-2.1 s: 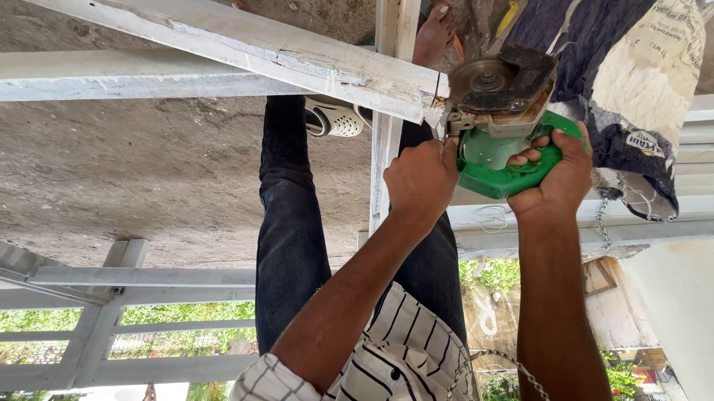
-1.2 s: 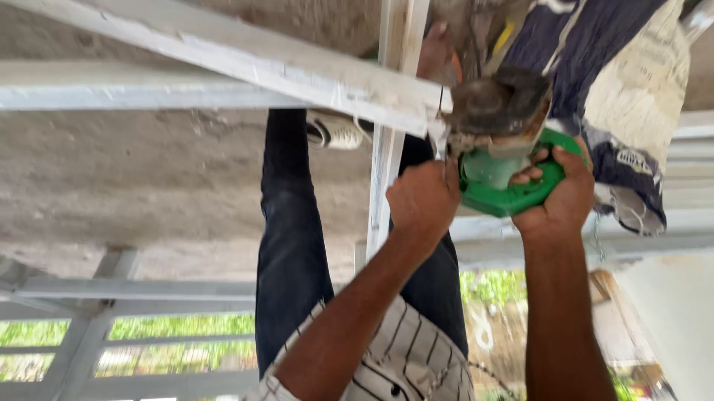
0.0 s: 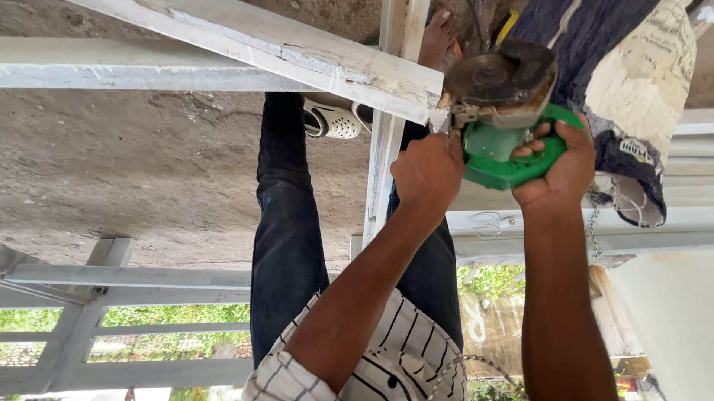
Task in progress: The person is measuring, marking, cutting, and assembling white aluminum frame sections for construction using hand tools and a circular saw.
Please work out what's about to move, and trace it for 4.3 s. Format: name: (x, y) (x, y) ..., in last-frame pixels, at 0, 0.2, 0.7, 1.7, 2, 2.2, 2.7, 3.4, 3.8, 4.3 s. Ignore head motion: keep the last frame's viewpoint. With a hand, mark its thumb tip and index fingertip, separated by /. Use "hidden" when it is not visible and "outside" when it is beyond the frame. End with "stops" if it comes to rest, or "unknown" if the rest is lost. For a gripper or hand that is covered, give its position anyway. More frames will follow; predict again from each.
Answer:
green handheld circular saw: (510, 116) (523, 130) (520, 166) (525, 164) (523, 161) (527, 163) (491, 166) outside outside outside
long white beam with notched end: (251, 42) (251, 42) (251, 42) (251, 42) (251, 42) (251, 42) (251, 42) (220, 111) (197, 93) (183, 136)
left hand: (457, 136)/(446, 158) (468, 152)/(456, 174) (467, 187)/(452, 209) (473, 178)/(461, 197) (473, 176)/(461, 196) (481, 177)/(468, 198) (446, 229)/(444, 234) (301, 128)/(288, 125) (298, 92)/(284, 89) (225, 150)/(185, 134)
right hand: (560, 125)/(570, 115) (578, 145)/(586, 140) (569, 178)/(582, 162) (568, 173)/(580, 161) (565, 170)/(577, 157) (577, 170)/(578, 164) (555, 156)/(554, 138) outside (414, 64)/(405, 70) (398, 191)/(405, 177)

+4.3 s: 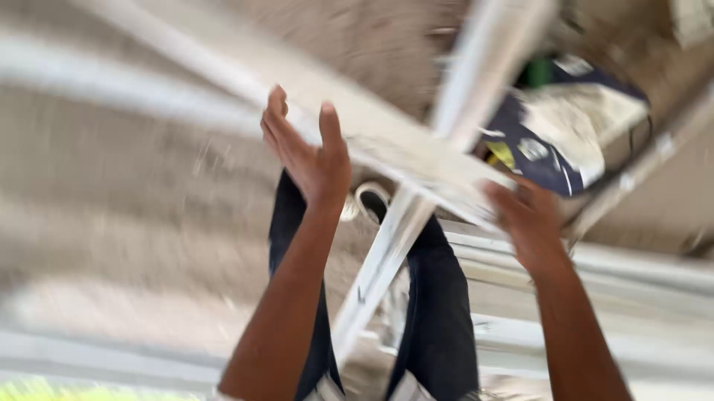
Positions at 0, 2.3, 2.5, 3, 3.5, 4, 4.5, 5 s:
long white beam with notched end: (284, 87) (275, 306) (294, 268) (283, 273) (311, 271) (301, 276) (372, 301) (433, 285)
left hand: (330, 106)/(284, 86) (188, 323)/(216, 277) (193, 304)/(219, 264) (198, 273)/(224, 243) (202, 258)/(237, 227) (203, 250)/(238, 224) (348, 287)/(326, 252) (403, 291)/(404, 260)
right hand: (489, 188)/(486, 182) (504, 302)/(498, 273) (484, 286)/(485, 257) (465, 262)/(467, 242) (474, 276)/(474, 253) (452, 275)/(450, 255) (429, 293)/(447, 269) (451, 257)/(443, 257)

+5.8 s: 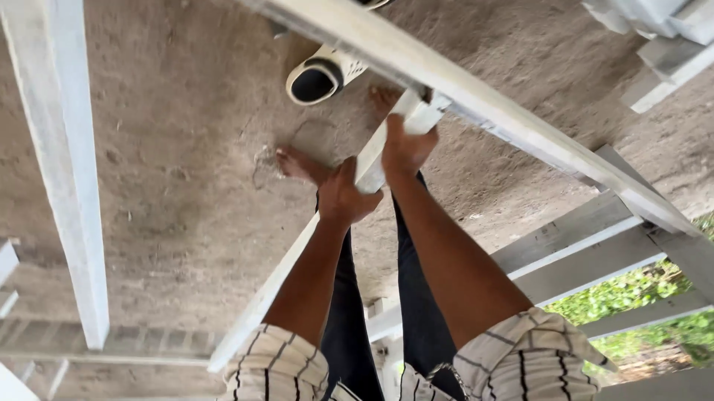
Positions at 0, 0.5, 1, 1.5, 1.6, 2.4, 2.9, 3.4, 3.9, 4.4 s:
long white beam with notched end: (316, 228) (311, 240) (294, 251) (295, 249) (295, 248) (304, 232) (368, 170) (369, 165) (369, 162) (375, 157)
left hand: (377, 193)/(352, 159) (382, 190)/(358, 163) (391, 192)/(362, 157) (391, 191)/(364, 155) (391, 190)/(363, 154) (379, 185)/(359, 153) (385, 175)/(358, 151) (387, 171)/(363, 147) (386, 173)/(358, 146) (390, 172)/(361, 142)
right hand: (392, 116)/(406, 112) (401, 109)/(415, 104) (418, 102)/(428, 102) (424, 103)/(434, 99) (424, 101)/(434, 99) (412, 100)/(425, 98) (395, 96)/(409, 93) (397, 93)/(414, 90) (401, 90)/(417, 89) (406, 89)/(418, 86)

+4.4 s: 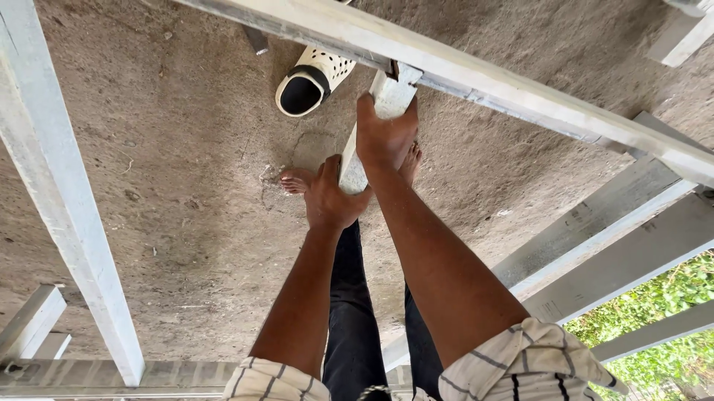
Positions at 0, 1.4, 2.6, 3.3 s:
long white beam with notched end: (353, 176) (311, 264) (218, 322) (172, 349)
left hand: (376, 187)/(340, 158) (375, 179)/(346, 150) (227, 328)/(239, 315) (140, 331)/(161, 313)
right hand: (368, 98)/(384, 90) (395, 93)/(417, 80) (199, 320)/(179, 302) (173, 328)/(151, 316)

